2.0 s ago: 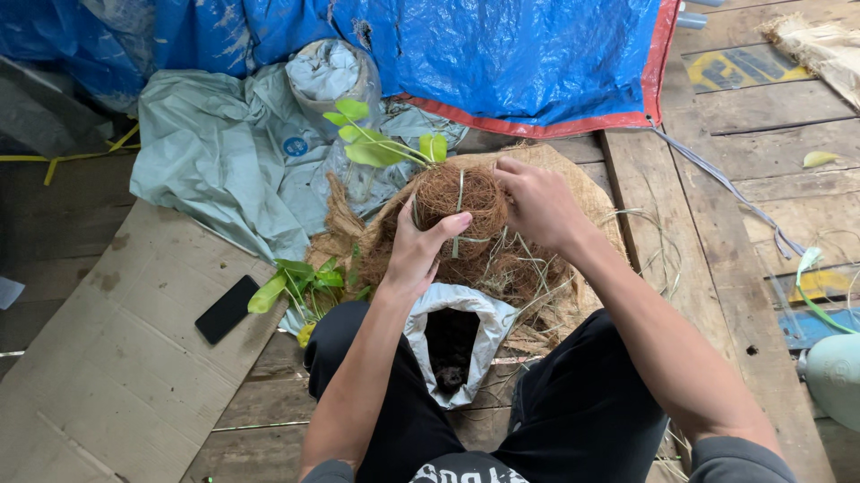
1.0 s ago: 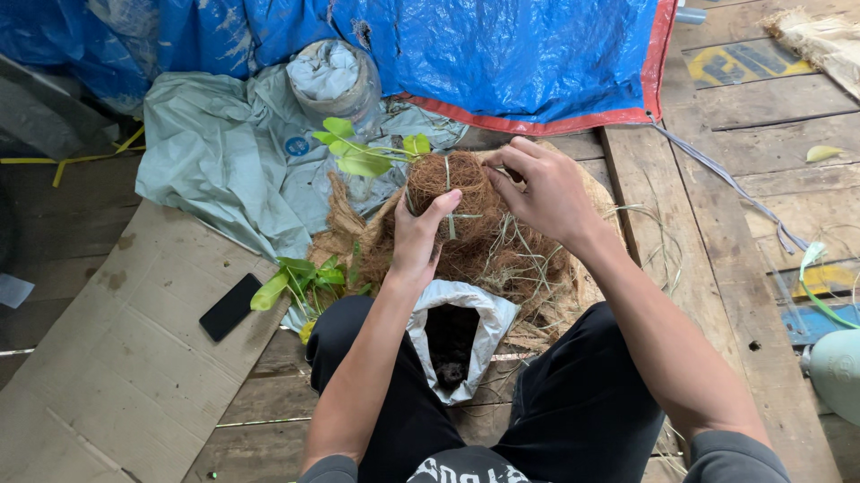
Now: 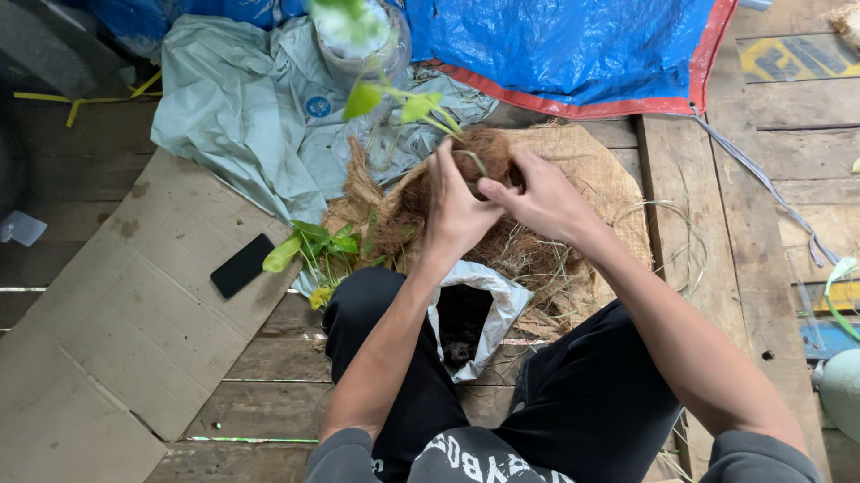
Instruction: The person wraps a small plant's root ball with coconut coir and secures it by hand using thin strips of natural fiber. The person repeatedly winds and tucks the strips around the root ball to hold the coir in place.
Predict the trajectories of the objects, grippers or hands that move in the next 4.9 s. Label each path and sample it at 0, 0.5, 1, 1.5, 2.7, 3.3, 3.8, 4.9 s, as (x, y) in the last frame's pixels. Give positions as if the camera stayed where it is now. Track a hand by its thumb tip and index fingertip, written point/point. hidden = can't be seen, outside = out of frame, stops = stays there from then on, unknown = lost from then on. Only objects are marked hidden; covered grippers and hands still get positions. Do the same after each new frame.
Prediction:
small plant with coir-wrapped root ball: (481, 161) (510, 153) (496, 183) (485, 177) (488, 179) (460, 157) (455, 152) (500, 146)
thin pale green fiber strip: (474, 161) (500, 157) (499, 192) (492, 177) (498, 167) (470, 160) (462, 160) (524, 139)
left hand: (515, 196)/(451, 135) (450, 139)/(432, 106) (468, 157)/(490, 153) (461, 158)/(478, 151) (470, 161)/(478, 150) (440, 142)/(453, 137) (438, 145)/(435, 128) (500, 142)/(498, 126)
right hand: (480, 186)/(497, 161) (532, 145)/(514, 170) (529, 183)/(536, 152) (536, 154)/(537, 149) (522, 155)/(530, 148) (492, 171)/(499, 163) (475, 203)/(486, 156) (537, 160)/(524, 185)

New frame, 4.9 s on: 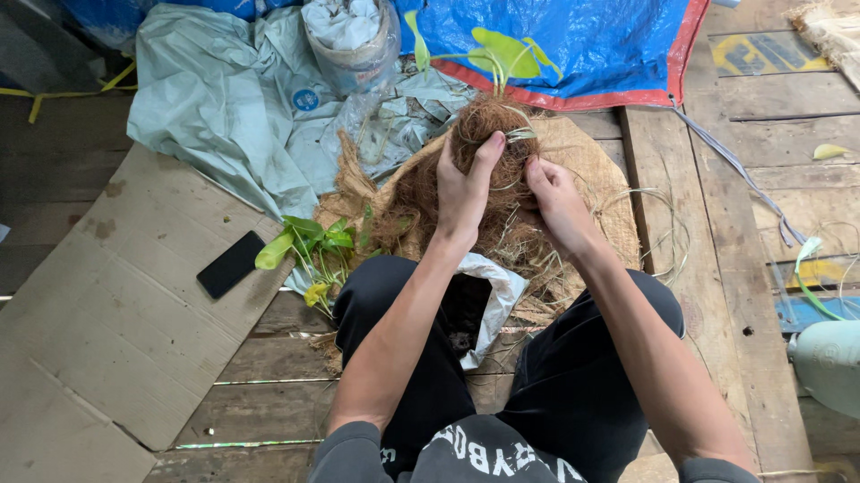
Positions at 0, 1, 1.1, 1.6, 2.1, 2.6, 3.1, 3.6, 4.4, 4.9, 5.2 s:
small plant with coir-wrapped root ball: (494, 142) (468, 136) (471, 138) (477, 184) (492, 212) (499, 197) (505, 197) (501, 206) (492, 192) (463, 162) (429, 154)
thin pale green fiber strip: (517, 136) (470, 136) (476, 138) (471, 184) (489, 209) (499, 190) (507, 187) (509, 201) (510, 183) (486, 154) (462, 148)
left hand: (496, 138)/(492, 122) (507, 155)/(434, 111) (513, 160)/(431, 107) (431, 156)/(434, 130) (477, 189)/(490, 191) (483, 189)/(449, 184) (486, 185)/(477, 181) (493, 201)/(490, 186) (496, 185)/(478, 157) (475, 166)/(455, 140) (425, 152)/(408, 140)
right hand: (530, 156)/(518, 182) (539, 133)/(519, 179) (540, 110)/(526, 175) (512, 153)/(517, 196) (514, 174)/(514, 191) (522, 155)/(515, 192) (543, 148)/(560, 188) (542, 185)/(540, 176) (533, 146)/(548, 139) (508, 167)/(514, 158) (483, 195)/(483, 185)

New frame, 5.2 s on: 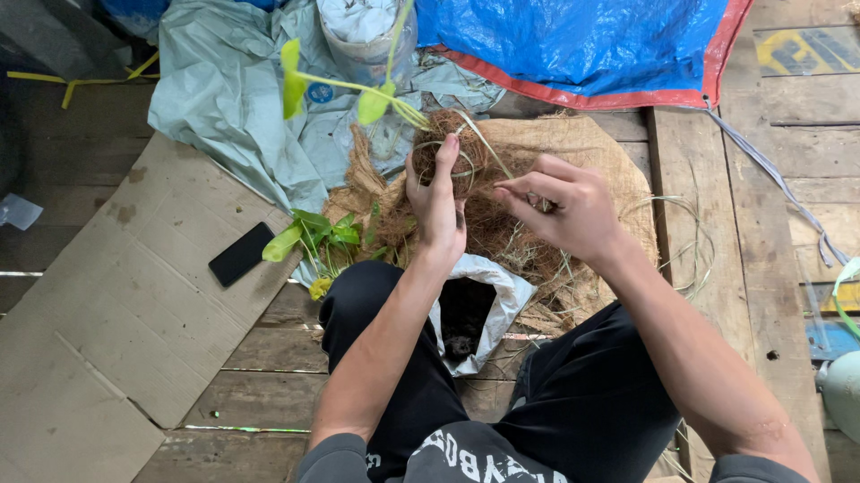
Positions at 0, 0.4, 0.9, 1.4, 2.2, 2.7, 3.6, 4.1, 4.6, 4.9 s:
small plant with coir-wrapped root ball: (450, 150) (438, 150) (453, 142) (462, 138) (470, 135) (512, 118) (449, 142) (492, 149) (458, 145) (453, 141)
thin pale green fiber strip: (484, 145) (463, 139) (469, 141) (474, 142) (482, 140) (512, 136) (461, 145) (499, 149) (476, 141) (469, 139)
left hand: (446, 148)/(430, 135) (428, 145)/(421, 137) (432, 150)/(442, 144) (438, 146)/(450, 144) (463, 149)/(441, 138) (488, 172)/(468, 134) (463, 149)/(442, 131) (513, 169)/(474, 114) (460, 139)/(461, 127) (463, 138)/(439, 114)
right hand: (503, 194)/(504, 184) (509, 175)/(498, 160) (494, 196)/(492, 175) (505, 192)/(505, 153) (494, 183)/(521, 146) (512, 153)/(529, 128) (520, 153)/(494, 163) (523, 160)/(517, 183) (542, 145)/(506, 162) (543, 143)/(502, 166)

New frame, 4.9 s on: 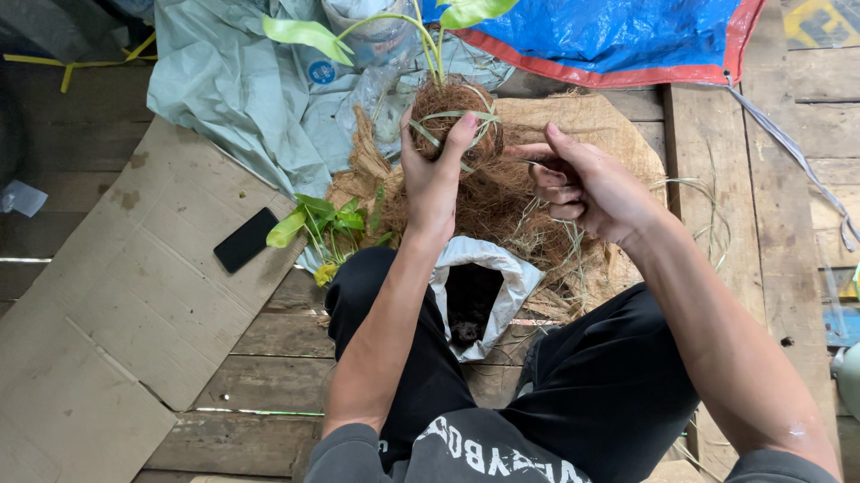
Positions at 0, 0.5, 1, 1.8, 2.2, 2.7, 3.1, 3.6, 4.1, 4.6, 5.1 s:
small plant with coir-wrapped root ball: (456, 123) (516, 146) (513, 171) (494, 152) (484, 139) (470, 131) (463, 130) (457, 134) (498, 154) (518, 173) (501, 160)
thin pale green fiber strip: (473, 121) (507, 146) (513, 175) (499, 152) (498, 137) (481, 127) (474, 124) (461, 127) (503, 143) (525, 161) (499, 152)
left hand: (466, 120)/(440, 95) (544, 176)/(477, 97) (487, 145)/(503, 126) (481, 138)/(492, 129) (476, 128)/(474, 106) (452, 118)/(454, 106) (445, 117)/(455, 109) (428, 127)/(445, 114) (453, 123)/(514, 129) (483, 145)/(525, 162) (464, 134)/(515, 139)
right hand: (551, 124)/(508, 149) (538, 134)/(532, 164) (547, 145)/(551, 177) (547, 144)/(543, 162) (537, 141)/(541, 139) (521, 152)/(526, 144) (507, 163)/(512, 155) (509, 157)/(506, 146) (608, 75)/(601, 85) (589, 81)/(591, 82) (567, 113)/(573, 117)

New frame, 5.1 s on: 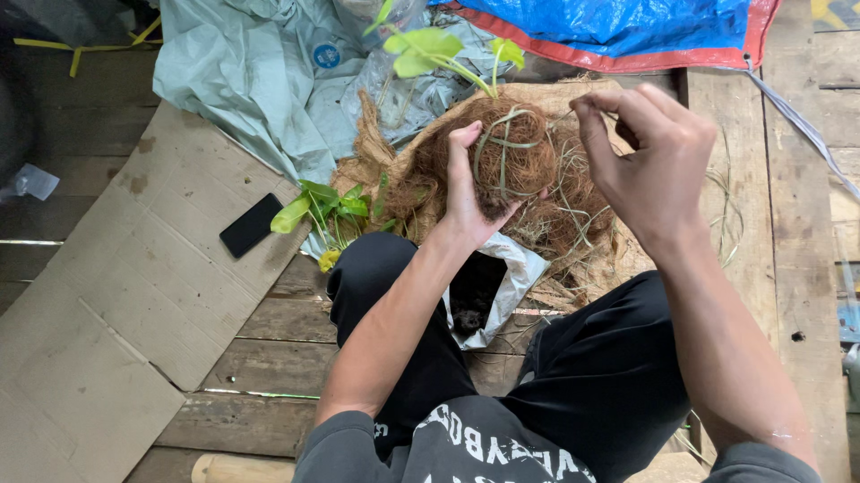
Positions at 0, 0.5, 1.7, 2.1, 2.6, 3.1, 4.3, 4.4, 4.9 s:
small plant with coir-wrapped root ball: (509, 149) (487, 141) (513, 119) (560, 91) (539, 116) (522, 155) (478, 126) (476, 126) (499, 113)
thin pale green fiber strip: (508, 141) (491, 138) (521, 108) (549, 84) (530, 113) (523, 160) (491, 130) (486, 127) (508, 117)
left hand: (471, 122)/(525, 127) (446, 135)/(479, 133) (520, 149)/(468, 96) (507, 143)/(491, 88) (466, 106)/(495, 89) (506, 143)/(522, 139) (497, 124)/(467, 112) (488, 123)/(462, 115) (462, 132)/(463, 112)
right hand: (580, 100)/(586, 105) (532, 143)/(540, 139) (515, 143)/(531, 133) (606, 86)/(585, 110) (590, 100)/(567, 128) (559, 135)/(563, 168) (522, 135)/(534, 124) (501, 152)/(522, 118) (518, 142)/(540, 91)

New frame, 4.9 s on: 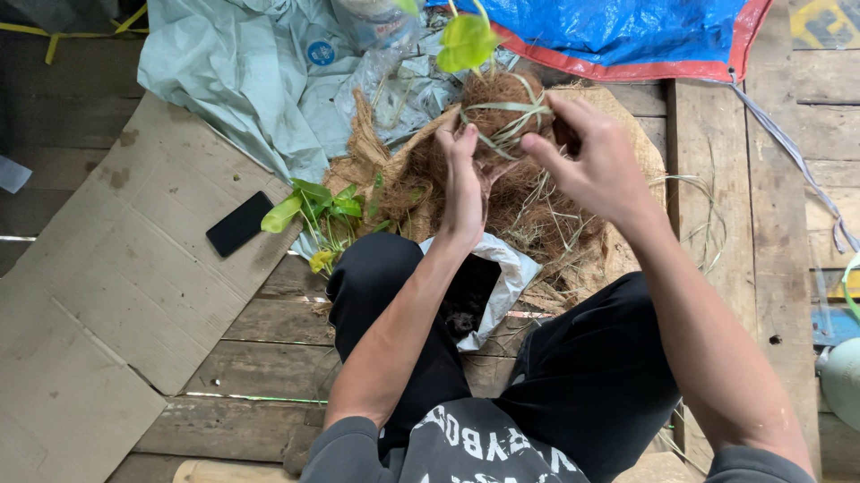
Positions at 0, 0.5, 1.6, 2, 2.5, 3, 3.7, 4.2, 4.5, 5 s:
small plant with coir-wrapped root ball: (504, 114) (532, 145) (472, 133) (476, 127) (541, 124) (509, 152) (510, 151) (517, 149) (529, 154) (527, 187)
thin pale green fiber strip: (513, 118) (542, 139) (492, 130) (494, 122) (557, 121) (523, 153) (523, 149) (521, 144) (522, 147) (518, 189)
left hand: (467, 132)/(467, 112) (517, 150)/(518, 146) (480, 129)/(461, 111) (480, 127)/(459, 110) (515, 160)/(494, 106) (506, 158)/(503, 129) (539, 175)/(496, 111) (548, 168)/(485, 105) (534, 173)/(489, 112) (471, 136)/(517, 147)
right hand: (523, 143)/(546, 93) (567, 135)/(554, 123) (534, 161)/(530, 142) (518, 173)/(522, 138) (533, 166)/(575, 111) (539, 171)/(534, 174) (576, 163)/(567, 161) (559, 144)/(557, 142) (519, 167)/(559, 119) (541, 207)/(542, 153)

